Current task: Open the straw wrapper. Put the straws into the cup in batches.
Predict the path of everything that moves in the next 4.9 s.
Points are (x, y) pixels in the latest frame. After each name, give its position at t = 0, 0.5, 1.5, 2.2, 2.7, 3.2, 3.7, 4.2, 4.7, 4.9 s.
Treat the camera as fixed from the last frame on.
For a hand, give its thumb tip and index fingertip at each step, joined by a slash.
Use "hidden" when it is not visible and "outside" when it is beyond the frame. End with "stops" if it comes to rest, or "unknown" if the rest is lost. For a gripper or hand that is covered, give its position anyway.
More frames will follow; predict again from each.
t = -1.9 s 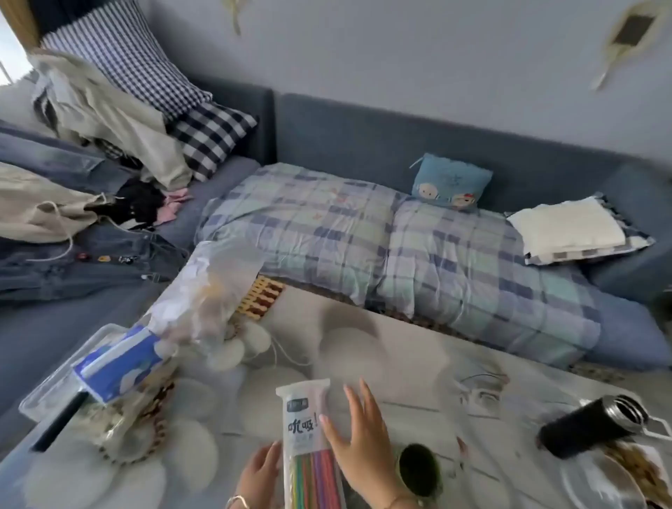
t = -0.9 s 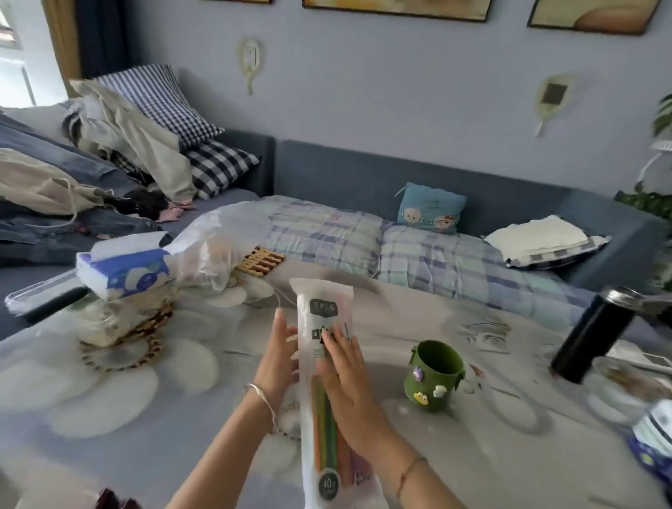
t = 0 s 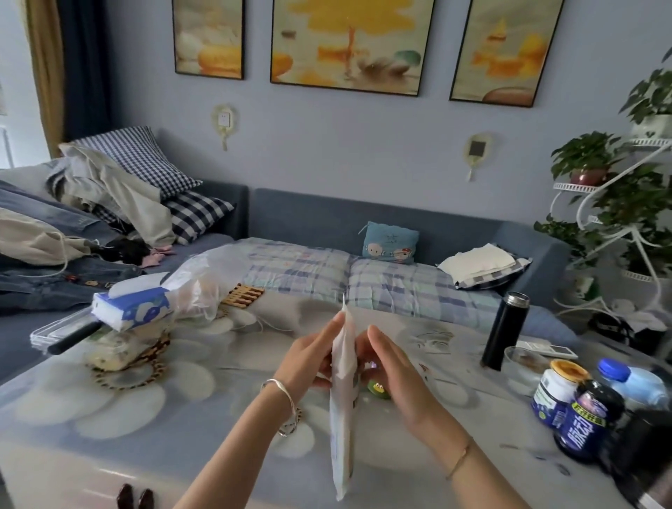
plastic straw packet: (343, 399) (357, 407) (349, 409) (340, 393) (300, 312) (288, 332) (290, 316) (284, 356) (282, 362) (274, 362)
bunch of green, red, blue and pink straws: hidden hidden hidden hidden hidden hidden hidden hidden (361, 346) (393, 344)
left hand: (342, 311)/(350, 351) (364, 322)/(367, 354) (358, 331)/(350, 355) (318, 328)/(327, 347) (293, 280)/(349, 305) (351, 336)/(348, 341) (370, 352)/(356, 335) (329, 338)/(335, 341) (329, 343)/(337, 347) (321, 343)/(332, 343)
right hand: (364, 321)/(342, 354) (364, 342)/(378, 370) (356, 348)/(350, 356) (371, 311)/(369, 323) (340, 302)/(338, 298) (375, 335)/(370, 328) (380, 347)/(364, 338) (364, 343)/(363, 345) (373, 339)/(370, 343) (405, 334)/(399, 343)

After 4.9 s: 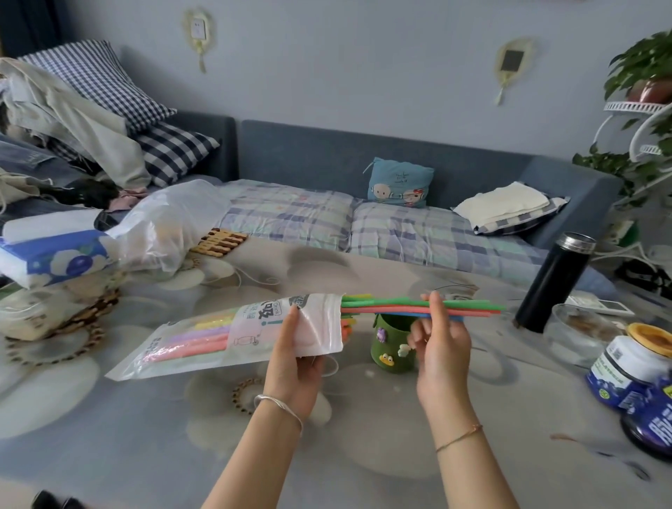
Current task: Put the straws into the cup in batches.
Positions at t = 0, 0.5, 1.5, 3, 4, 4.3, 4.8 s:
plastic straw packet: (233, 335) (250, 333) (218, 344) (245, 328) (281, 310) (277, 274) (256, 319)
bunch of green, red, blue and pink straws: (410, 307) (415, 319) (470, 320) (440, 299) stops
left hand: (303, 306)/(320, 306) (317, 313)/(329, 314) (297, 319)/(310, 320) (323, 305)/(326, 311) (342, 314)/(357, 305) (357, 322)/(347, 311) (313, 310)/(320, 306)
right hand: (429, 293)/(420, 306) (390, 300)/(392, 306) (448, 298)/(434, 329) (424, 298)/(437, 305) (387, 312)/(398, 294) (411, 327)/(378, 319) (393, 318)/(388, 324)

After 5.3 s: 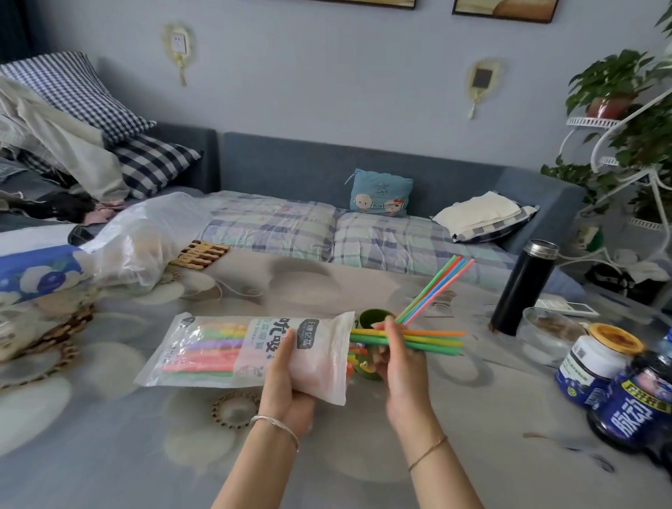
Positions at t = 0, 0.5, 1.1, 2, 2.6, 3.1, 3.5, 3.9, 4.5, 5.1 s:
plastic straw packet: (247, 353) (249, 355) (217, 362) (231, 352) (234, 347) (238, 348) (236, 354) (252, 357) (234, 361) (215, 368)
bunch of orange, green and blue straws: (373, 338) (410, 343) (453, 327) (434, 291) (403, 291) (402, 297) stops
bunch of green and orange straws: hidden hidden hidden hidden hidden hidden (354, 339) (368, 346) (421, 345) (478, 329)
left hand: (298, 328)/(310, 326) (303, 333)/(315, 331) (272, 337)/(280, 340) (285, 325)/(297, 326) (289, 324)/(301, 323) (297, 327)/(302, 330) (291, 326)/(302, 324) (303, 333)/(313, 333) (288, 332)/(300, 329) (273, 339)/(282, 340)
right hand: (386, 316)/(371, 329) (403, 314)/(389, 331) (445, 296)/(433, 328) (415, 280)/(413, 295) (392, 289)/(407, 311) (369, 328)/(357, 347) (364, 332)/(362, 341) (371, 326)/(368, 334) (431, 316)/(412, 334) (469, 301)/(446, 325)

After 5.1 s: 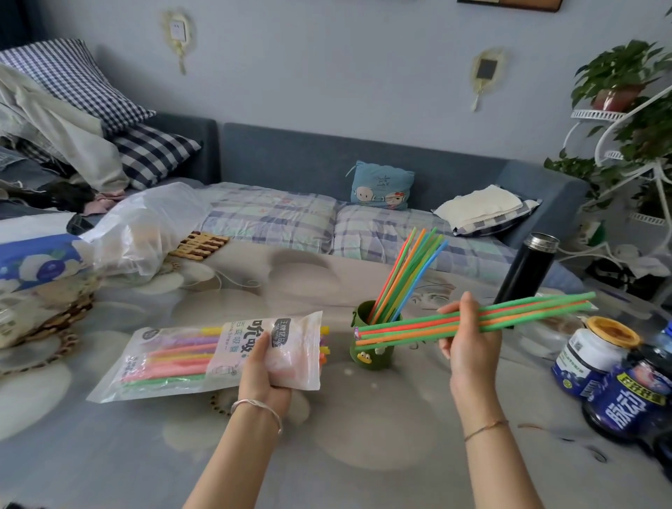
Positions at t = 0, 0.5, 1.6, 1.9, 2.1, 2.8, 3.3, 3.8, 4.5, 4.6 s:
plastic straw packet: (213, 357) (226, 356) (235, 344) (235, 344) (237, 344) (230, 342) (235, 341) (242, 307) (249, 345) (247, 347)
bunch of green and orange straws: (475, 320) (407, 330) (407, 283) stops
bunch of purple, yellow and pink straws: hidden hidden hidden hidden hidden (358, 325) (361, 329) (360, 356) (371, 335) (390, 332)
left hand: (271, 328)/(281, 330) (282, 331)/(289, 328) (287, 321)/(294, 320) (291, 322)/(296, 322) (296, 324)/(301, 321) (291, 317)/(291, 318) (292, 319)/(293, 320) (310, 318)/(298, 316) (306, 326)/(313, 323) (303, 325)/(308, 324)
right hand: (466, 292)/(443, 316) (390, 319)/(386, 350) (394, 279)/(408, 287) (414, 286)/(427, 292) (372, 307)/(368, 318) (380, 322)/(378, 326) (367, 326)/(363, 328) (362, 333)/(350, 329) (367, 318)/(358, 322) (394, 314)/(378, 326)

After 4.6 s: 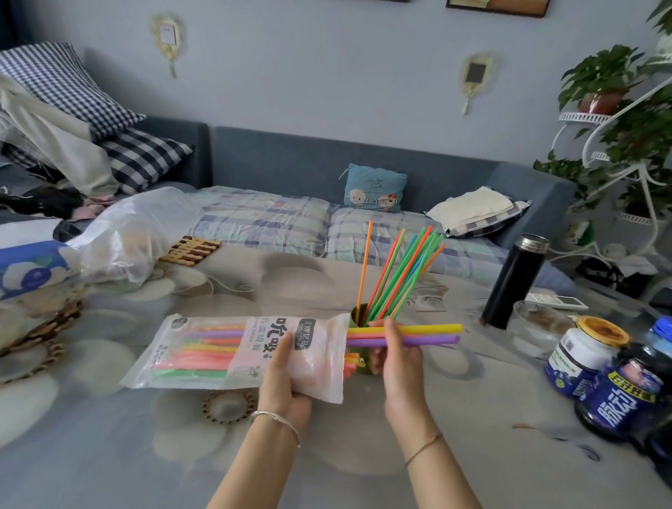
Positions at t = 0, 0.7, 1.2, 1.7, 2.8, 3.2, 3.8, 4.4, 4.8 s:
plastic straw packet: (239, 354) (227, 357) (204, 364) (208, 361) (216, 354) (225, 346) (220, 361) (215, 363) (227, 357)
bunch of purple, yellow and pink straws: (383, 336) (432, 337) (449, 322) (413, 320) (395, 298) stops
bunch of yellow and orange straws: hidden hidden hidden hidden hidden (344, 339) (345, 340) (369, 336) (387, 344)
left hand: (296, 331)/(301, 329) (287, 332)/(288, 333) (264, 339)/(265, 343) (268, 331)/(268, 336) (276, 330)/(274, 331) (288, 330)/(288, 329) (273, 328)/(283, 329) (270, 328)/(277, 332) (283, 335)/(285, 334)
right hand: (388, 317)/(372, 330) (404, 315)/(392, 329) (419, 308)/(405, 337) (379, 324)/(377, 349) (394, 290)/(416, 291) (358, 320)/(347, 331) (387, 313)/(390, 324) (415, 307)/(395, 329) (369, 322)/(363, 336)

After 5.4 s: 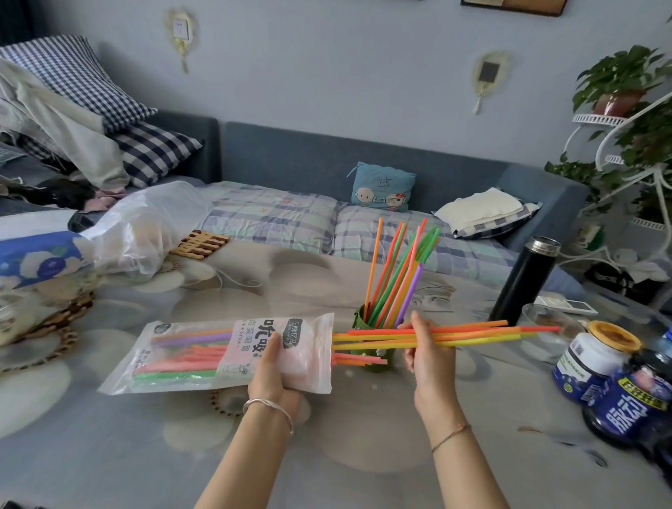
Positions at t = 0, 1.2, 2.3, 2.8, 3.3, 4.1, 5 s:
plastic straw packet: (224, 355) (207, 357) (220, 349) (218, 349) (219, 347) (204, 351) (210, 358)
bunch of yellow and orange straws: (430, 336) (398, 335) (407, 277) (404, 281) (404, 284) stops
bunch of pink, orange and green straws: (346, 359) (333, 362) (339, 353) (339, 353) (340, 351) (351, 338) (468, 322)
left hand: (282, 332)/(284, 334) (270, 332)/(266, 336) (277, 326)/(280, 330) (276, 328)/(281, 330) (276, 324)/(277, 329) (267, 325)/(267, 326) (273, 331)/(280, 334)
right hand: (413, 312)/(404, 331) (364, 346)/(365, 367) (397, 252)/(411, 278) (403, 245)/(436, 213) (420, 242)/(429, 225) (389, 319)/(386, 332) (433, 303)/(404, 328)

